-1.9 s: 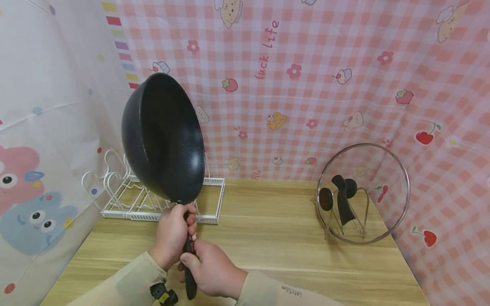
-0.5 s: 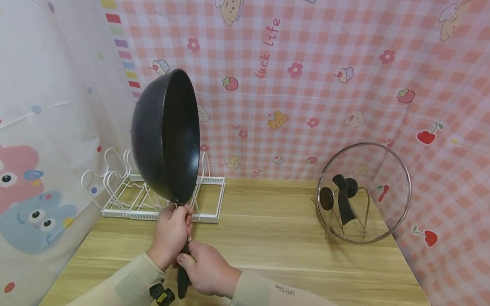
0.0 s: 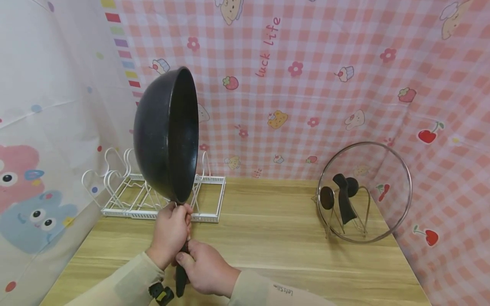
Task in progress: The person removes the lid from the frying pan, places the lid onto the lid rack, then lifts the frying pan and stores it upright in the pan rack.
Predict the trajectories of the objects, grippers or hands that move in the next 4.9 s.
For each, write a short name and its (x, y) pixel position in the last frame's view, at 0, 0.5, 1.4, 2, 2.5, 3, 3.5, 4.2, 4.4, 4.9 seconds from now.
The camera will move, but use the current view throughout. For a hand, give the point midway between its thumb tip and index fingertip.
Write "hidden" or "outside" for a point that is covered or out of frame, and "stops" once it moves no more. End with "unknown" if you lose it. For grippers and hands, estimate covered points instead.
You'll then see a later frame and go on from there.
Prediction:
black frying pan: (167, 137) (170, 138) (170, 144) (172, 149) (174, 154) (175, 158) (176, 161) (177, 165) stops
left hand: (190, 207) (189, 207) (187, 210) (188, 213) (189, 216) (190, 220) (190, 222) (190, 225) stops
right hand: (178, 253) (177, 253) (175, 256) (176, 260) (177, 262) (177, 264) (177, 265) (178, 268) stops

